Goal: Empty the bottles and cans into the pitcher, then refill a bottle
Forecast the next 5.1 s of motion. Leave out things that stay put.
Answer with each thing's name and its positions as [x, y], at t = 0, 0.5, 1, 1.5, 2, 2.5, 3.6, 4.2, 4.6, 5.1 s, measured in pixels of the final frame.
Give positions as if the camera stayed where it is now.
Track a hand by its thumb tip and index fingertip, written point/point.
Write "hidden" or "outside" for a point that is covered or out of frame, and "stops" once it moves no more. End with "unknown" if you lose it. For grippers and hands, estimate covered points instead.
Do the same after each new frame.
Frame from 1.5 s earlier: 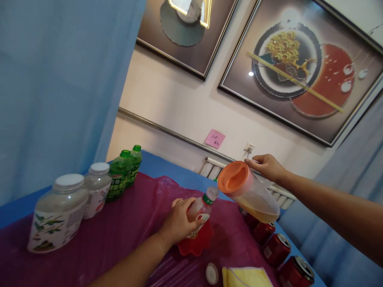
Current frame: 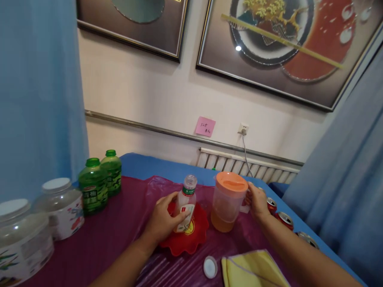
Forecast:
clear pitcher with orange lid: [228, 202] [237, 196] stops
white bottle cap: [210, 267] [210, 267] [208, 268] [214, 167] [198, 181] [199, 185] [201, 184] [200, 184] [201, 186] [200, 182]
left hand: [186, 212]/[181, 194] [188, 210]/[181, 194] [188, 207]/[180, 193] [187, 210]/[181, 195] [185, 219]/[181, 199] stops
right hand: [247, 181]/[251, 193] [264, 198]/[263, 196] outside/[204, 264] [216, 168]/[217, 165] [200, 182]/[201, 181] [201, 186]/[198, 181] [205, 187]/[199, 181] [202, 187]/[199, 180] [197, 190]/[200, 179] [205, 185]/[201, 177]

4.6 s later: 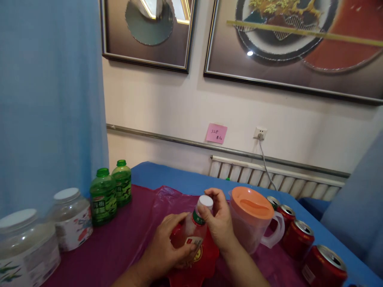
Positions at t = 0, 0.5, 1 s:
right hand: [199, 208]/[205, 194] [209, 201]/[205, 191] [202, 205]/[206, 197]

